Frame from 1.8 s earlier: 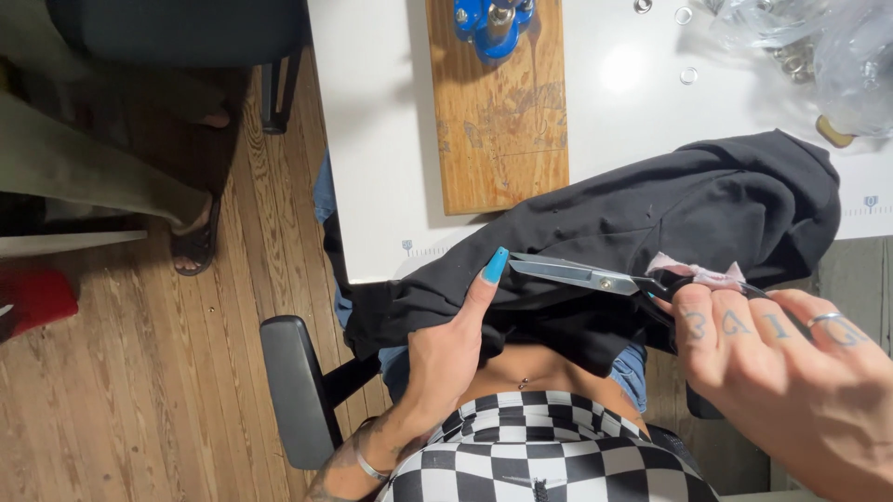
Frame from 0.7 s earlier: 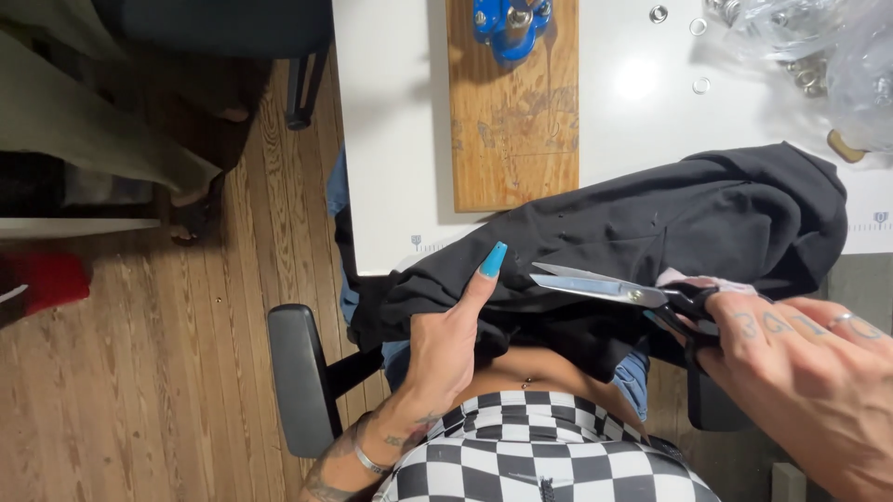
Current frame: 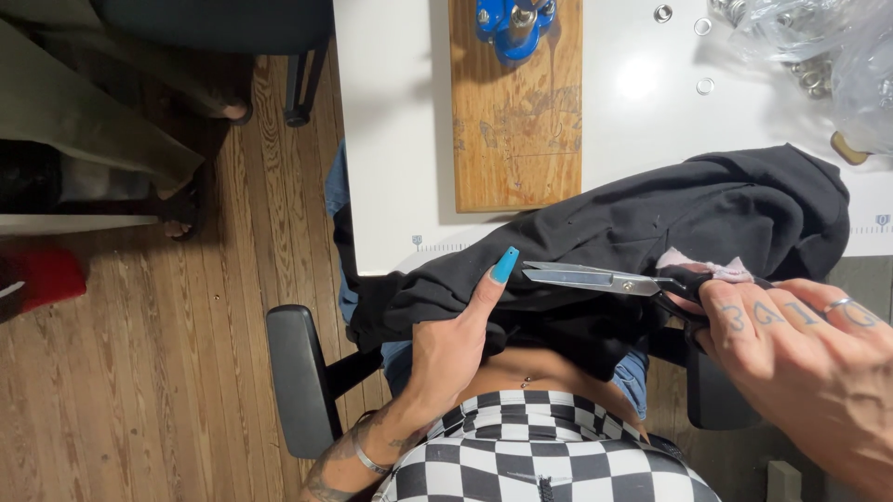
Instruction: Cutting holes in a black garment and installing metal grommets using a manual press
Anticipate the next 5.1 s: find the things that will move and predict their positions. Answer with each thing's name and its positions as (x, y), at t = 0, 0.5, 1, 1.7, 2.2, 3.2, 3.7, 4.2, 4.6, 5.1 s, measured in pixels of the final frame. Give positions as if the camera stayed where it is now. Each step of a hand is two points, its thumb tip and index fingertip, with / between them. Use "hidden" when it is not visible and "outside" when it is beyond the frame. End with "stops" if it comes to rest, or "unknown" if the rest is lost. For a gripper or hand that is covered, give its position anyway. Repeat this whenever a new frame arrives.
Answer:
black-handled scissors: (628, 283) (635, 287) (629, 304) (647, 300) (649, 302) (666, 308) (639, 301) (660, 290) (701, 266) (776, 129)
black garment: (617, 248) (616, 248) (615, 247) (631, 249) (641, 248) (633, 247) (631, 250) (635, 250) (628, 254) (642, 259)
left hand: (506, 260)/(483, 311) (504, 262)/(445, 318) (515, 267)/(520, 288) (513, 282)/(493, 301) (519, 273)/(521, 270) (518, 273)/(487, 318) (526, 276)/(506, 315) (527, 274)/(532, 303) (537, 275)/(490, 327) (528, 251)/(522, 244)
right hand: (688, 294)/(720, 295) (717, 309)/(712, 301) (638, 329)/(695, 335) (737, 319)/(735, 332) (720, 335)/(735, 335) (665, 338)/(738, 333) (684, 329)/(702, 323) (660, 325)/(711, 332) (687, 306)/(750, 297) (710, 168)/(790, 141)

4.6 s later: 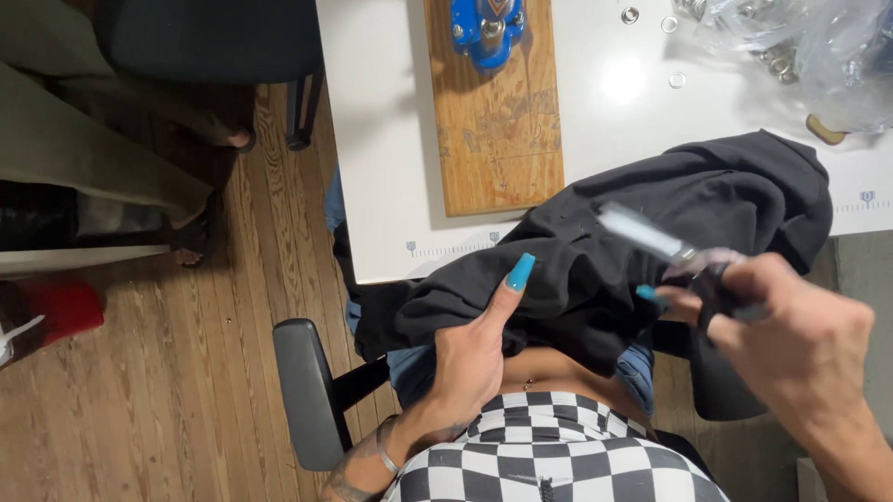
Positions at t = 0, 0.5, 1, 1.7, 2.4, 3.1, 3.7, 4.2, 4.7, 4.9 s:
black-handled scissors: (684, 257) (739, 120) (797, 92) (649, 336) (743, 278) (615, 281) (618, 278) (625, 274) stops
black garment: (606, 248) (619, 252) (623, 245) (606, 233) (592, 242) (586, 238) (603, 236) (607, 233) (603, 240) (600, 241)
left hand: (522, 274)/(478, 327) (507, 250)/(501, 244) (502, 259)/(497, 236) (501, 262)/(501, 242) (484, 261)/(488, 244) (483, 265)/(482, 241) (487, 278)/(491, 257) (497, 272)/(498, 245) (499, 279)/(501, 259) (496, 284)/(496, 270)
right hand: (673, 296)/(733, 283) (681, 162)/(755, 130) (721, 131)/(794, 109) (662, 338)/(646, 278) (735, 307)/(774, 257) (705, 315)/(700, 287) (716, 303)/(705, 278) (715, 297)/(702, 274) (685, 283)/(719, 283) (710, 277)/(718, 274)

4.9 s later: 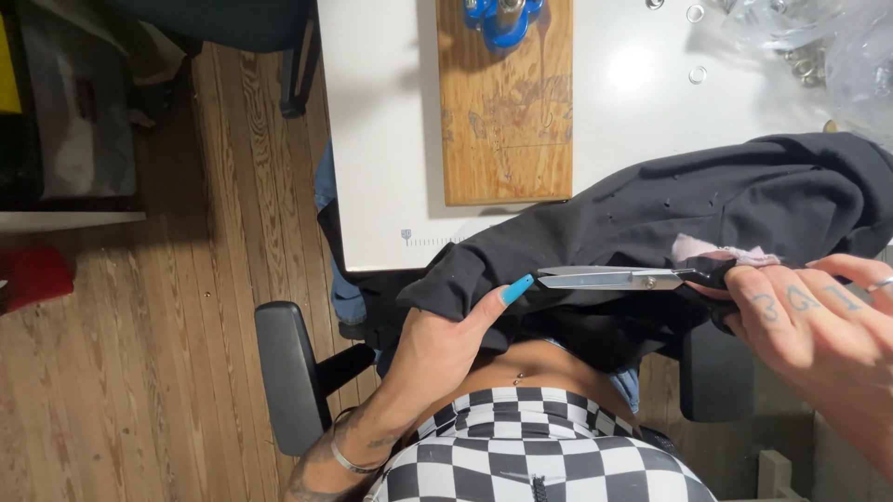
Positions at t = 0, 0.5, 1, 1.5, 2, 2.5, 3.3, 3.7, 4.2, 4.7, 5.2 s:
black-handled scissors: (646, 279) (649, 284) (656, 284) (704, 280) (668, 284) (636, 304) (810, 198) (840, 149) (843, 142) (868, 172) (670, 281)
black garment: (628, 244) (639, 244) (644, 250) (646, 254) (642, 250) (646, 251) (630, 271) (638, 257) (636, 264) (634, 262) (621, 248)
left hand: (512, 282)/(511, 267) (518, 288)/(518, 284) (523, 284)/(525, 266) (537, 280)/(539, 264) (525, 269)/(533, 258) (531, 283)/(507, 314) (510, 262)/(520, 243) (491, 249)/(508, 226) (532, 296)/(518, 235) (500, 276)/(501, 241) (487, 269)/(492, 240)
right hand: (735, 287)/(743, 284) (731, 279)/(747, 300) (742, 297)/(746, 293) (714, 299)/(771, 309) (650, 337)/(718, 314) (649, 333)/(711, 348) (726, 250)/(742, 209) (754, 210)/(771, 174) (759, 195)/(783, 147) (780, 182)/(821, 145) (705, 310)/(729, 274)

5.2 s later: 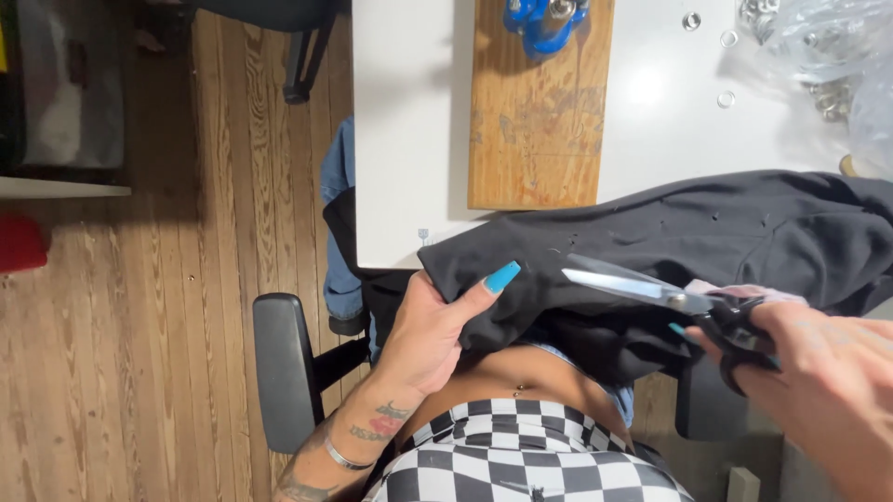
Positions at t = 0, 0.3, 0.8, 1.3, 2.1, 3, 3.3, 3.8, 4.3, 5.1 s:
black-handled scissors: (678, 300) (638, 294) (637, 292) (640, 298) (628, 324) (637, 326) (635, 324) (680, 307) (765, 184) (842, 220)
black garment: (642, 265) (639, 263) (644, 261) (652, 265) (659, 274) (671, 274) (675, 273) (682, 277) (641, 283) (632, 279)
left hand: (506, 277)/(510, 247) (501, 280)/(502, 244) (513, 282)/(519, 256) (515, 279)/(521, 251) (536, 296)/(541, 265) (544, 301)/(542, 258) (546, 303)/(545, 257) (563, 302)/(561, 262) (473, 250)/(475, 256) (472, 293)/(449, 228)
right hand: (711, 331)/(736, 296) (727, 327)/(731, 320) (725, 305)/(714, 286) (746, 309)/(742, 314) (692, 368)/(703, 353) (655, 355)/(707, 363) (699, 370)/(702, 370) (652, 356)/(702, 349) (698, 226)/(738, 239) (777, 230)/(798, 233)

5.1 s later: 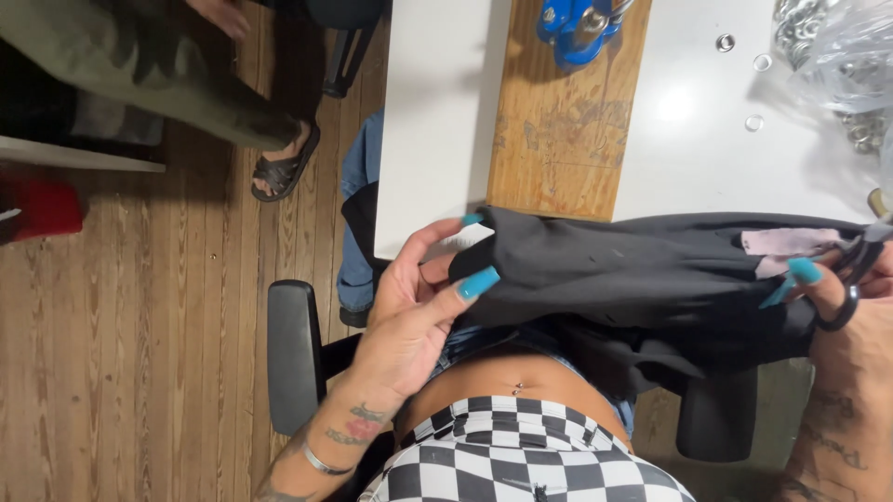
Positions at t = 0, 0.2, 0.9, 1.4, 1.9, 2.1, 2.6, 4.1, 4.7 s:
black-handled scissors: (865, 251) (864, 244) outside (891, 259) (844, 291) (838, 305) (722, 331) (653, 284) (646, 252)
black garment: (642, 290) (644, 294) (683, 300) (657, 261) (626, 244) (626, 251) (639, 222) (654, 233) (652, 228)
left hand: (481, 286)/(464, 222) (475, 307)/(462, 268) (549, 249)/(527, 265) (510, 232)/(483, 201) (494, 218)/(484, 194) (516, 214)/(513, 207) (504, 203)/(511, 194) (509, 220)/(513, 204) (513, 217)/(518, 212)
right hand: (797, 256)/(819, 261) (793, 259)/(823, 263) (830, 263)/(844, 269) (824, 252)/(811, 265) (811, 253)/(786, 263) (804, 251)/(781, 251) (731, 374)/(713, 356) (688, 309)/(702, 292) (719, 261)/(729, 267)

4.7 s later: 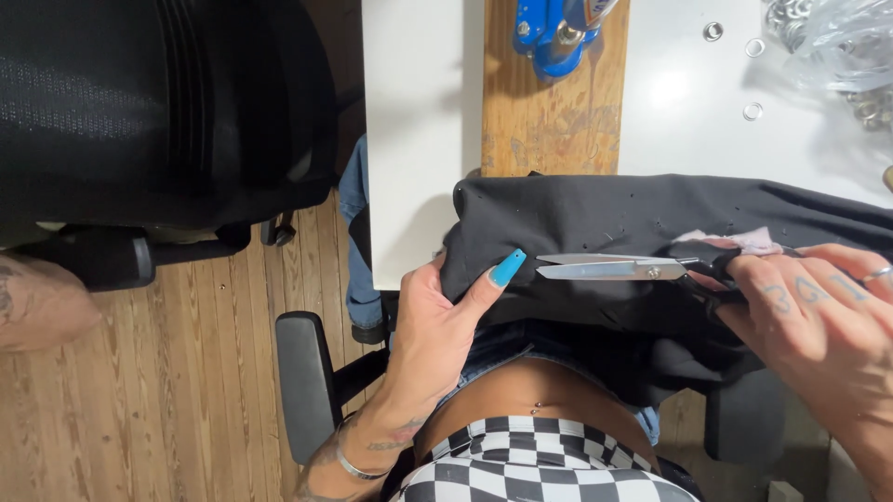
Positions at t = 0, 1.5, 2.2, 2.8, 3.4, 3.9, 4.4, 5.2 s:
black-handled scissors: (653, 269) (630, 312) (799, 267) (810, 236) (678, 303) (573, 282) (572, 284) (595, 288)
black garment: (656, 258) (665, 276) (645, 281) (620, 269) (610, 281) (592, 266) (606, 273) (617, 277)
left hand: (510, 261)/(516, 247) (525, 278)/(529, 238) (480, 250)/(487, 219) (436, 283)/(453, 286) (434, 291)/(424, 332) (431, 284)/(410, 336) (438, 280)/(407, 336) (448, 281)/(407, 335)
right hand: (731, 274)/(742, 279) (625, 335)/(690, 334) (723, 287)/(766, 289) (735, 254)/(787, 254) (738, 364)/(743, 311) (644, 294)/(650, 276) (658, 271)/(679, 317) (685, 293)/(682, 292)

